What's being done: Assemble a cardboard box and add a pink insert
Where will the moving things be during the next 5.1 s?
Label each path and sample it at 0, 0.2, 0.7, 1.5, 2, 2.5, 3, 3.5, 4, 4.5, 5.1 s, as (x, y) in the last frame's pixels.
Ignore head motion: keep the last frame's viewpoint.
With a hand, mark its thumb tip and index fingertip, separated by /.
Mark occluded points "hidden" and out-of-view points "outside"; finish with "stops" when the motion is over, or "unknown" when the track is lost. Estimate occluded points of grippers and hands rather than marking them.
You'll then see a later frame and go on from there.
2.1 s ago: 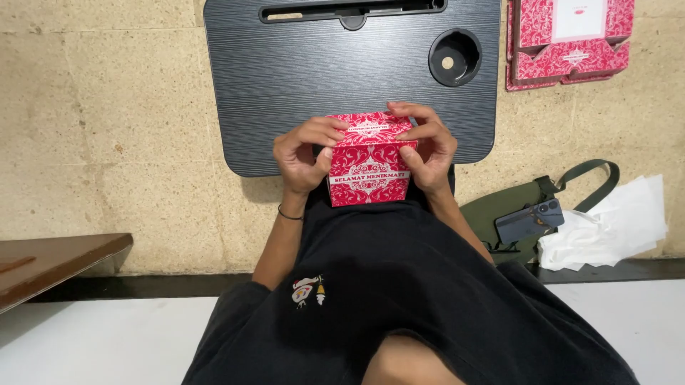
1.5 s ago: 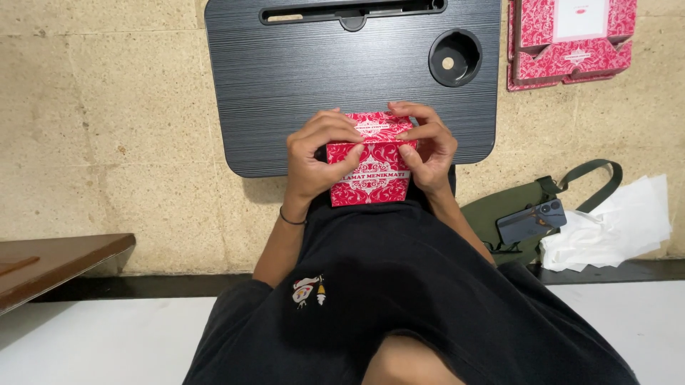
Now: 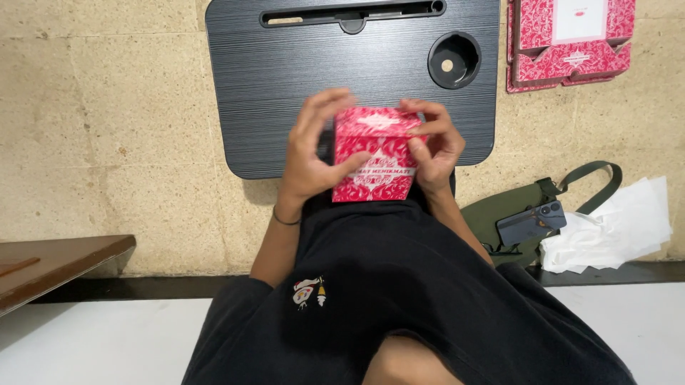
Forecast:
assembled pink patterned box: (374, 155) (386, 129) (355, 107) (165, 169) (141, 189) (131, 244) (127, 257) (151, 264) stops
pink and grey cardboard box blank: (576, 28) (576, 28) (576, 28) (576, 28) (576, 28) (576, 28) (576, 28) (576, 28) (576, 28) (590, 16) (575, 6)
left hand: (373, 158)/(354, 101) (351, 175)/(330, 103) (364, 163)/(325, 84) (201, 181)/(140, 163) (180, 175)/(156, 162) (174, 227)/(134, 208) (175, 237)/(130, 225) (194, 248)/(136, 232) (187, 120)/(171, 120) (212, 100)/(200, 93) (268, 94)/(250, 80)
right hand: (410, 138)/(410, 131) (438, 110)/(436, 109) (414, 112)/(421, 114) (547, 111)/(544, 117) (539, 121)/(540, 122) (530, 125)/(533, 127) (522, 132)/(525, 135) (524, 121)/(530, 121) (509, 78)/(537, 61) (524, 77)/(526, 78) (517, 77)/(519, 74)

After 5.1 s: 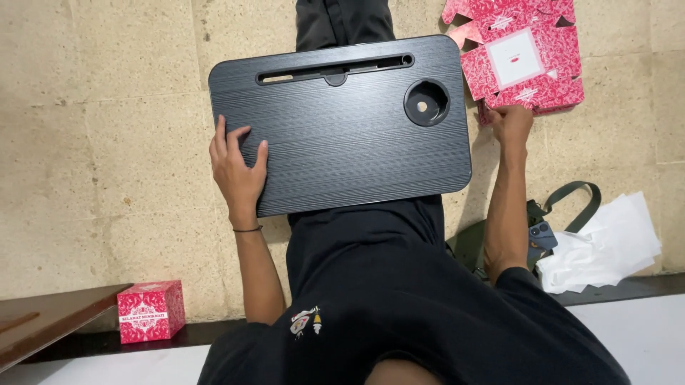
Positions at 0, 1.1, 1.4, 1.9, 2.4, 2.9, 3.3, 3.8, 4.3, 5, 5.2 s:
pink and grey cardboard box blank: (516, 56) (568, 34) (573, 66) (416, 141) (322, 126) (290, 133) (289, 133) (287, 130) stops
left hand: (264, 142)/(249, 130) (315, 153)/(313, 144) (347, 165)/(363, 150) (330, 161)/(327, 140) (239, 163)/(227, 144) (291, 147)/(272, 121) (374, 152)/(367, 115) (381, 101)/(371, 65) (391, 90)/(375, 39) stops
right hand: (488, 113)/(489, 110) (595, 57)/(595, 59) (547, 117)/(557, 100) (330, 202)/(322, 193) (341, 225)/(327, 212) (406, 131)/(410, 111) (374, 148)/(394, 109) (370, 147)/(380, 110) (392, 107)/(397, 103) (381, 100)/(405, 104) (382, 106)/(406, 111)

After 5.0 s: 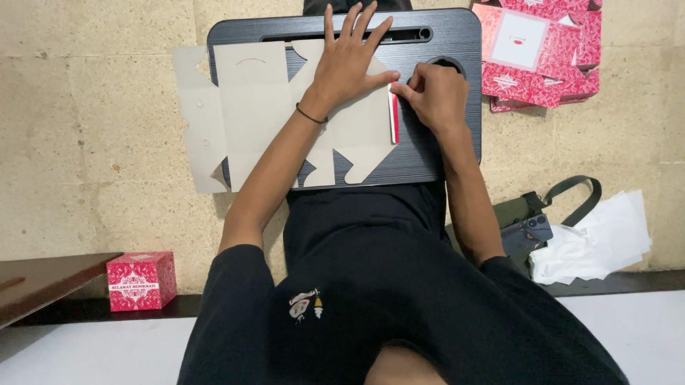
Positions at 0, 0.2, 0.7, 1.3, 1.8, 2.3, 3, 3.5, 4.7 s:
left hand: (402, 74)/(391, 18) (403, 74)/(391, 18) (402, 75)/(390, 18) (401, 75)/(390, 20) (359, 93)/(346, 43) (372, 133)/(363, 93) (362, 141)/(362, 100) (381, 145)/(362, 94) (361, 125)/(355, 109)
right hand: (391, 86)/(416, 92) (391, 92)/(417, 100) (393, 116)/(416, 122) (394, 136)/(385, 103) (392, 142)/(386, 103) (390, 141)/(387, 104) (338, 127)/(357, 78) (373, 114)/(391, 73) (393, 122)/(388, 113)

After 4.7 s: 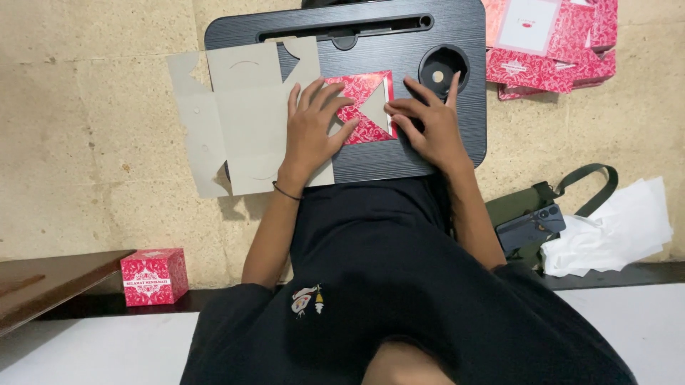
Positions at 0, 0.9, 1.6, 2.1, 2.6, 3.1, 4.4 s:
pink and grey cardboard box blank: (280, 115) (279, 114) (280, 115) (279, 115) (281, 117) (281, 115) (352, 106)
left hand: (358, 120)/(352, 103) (353, 136)/(353, 100) (377, 135)/(355, 101) (359, 142)/(352, 101) (327, 155)/(327, 98) (334, 185)/(329, 139) (382, 167)/(389, 147)
right hand: (391, 115)/(386, 106) (382, 137)/(385, 109) (380, 138)/(384, 109) (381, 141)/(384, 111) (385, 142)/(383, 110) (383, 130)/(386, 131) (420, 133)/(423, 133)

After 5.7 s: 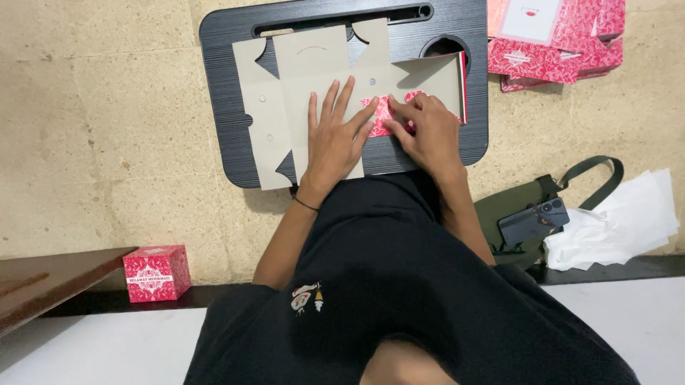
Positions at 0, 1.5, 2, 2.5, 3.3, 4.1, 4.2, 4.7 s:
left hand: (372, 122)/(379, 103) (367, 134)/(377, 106) (367, 137)/(379, 107) (386, 56)/(385, 5) (386, 87)/(390, 68) (379, 107)/(386, 91) (374, 109)/(383, 91) (374, 93)/(380, 88)
right hand: (387, 123)/(389, 106) (375, 139)/(390, 105) (391, 135)/(393, 106) (386, 126)/(392, 99) stops

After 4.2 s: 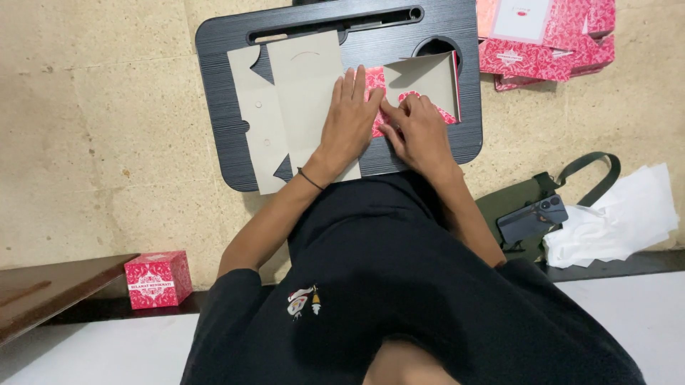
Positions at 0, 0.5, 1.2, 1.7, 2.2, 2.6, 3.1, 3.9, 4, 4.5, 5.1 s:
pink and grey cardboard box blank: (345, 106) (343, 106) (342, 110) (344, 110) (379, 96) stops
left hand: (367, 112)/(376, 94) (367, 96)/(372, 91) (354, 116)/(361, 91) (310, 165)/(309, 134) (353, 189)/(347, 124) (348, 152)/(342, 137) (339, 121)/(336, 96) (358, 134)/(340, 98) (355, 129)/(340, 101) (370, 125)/(340, 101) (353, 125)/(341, 100)
right hand: (381, 125)/(381, 101) (380, 126)/(381, 104) (376, 130)/(381, 103) (380, 130)/(382, 102) (409, 122)/(402, 101) (407, 119)/(396, 94) (380, 117)/(399, 85) (372, 123)/(377, 95) stops

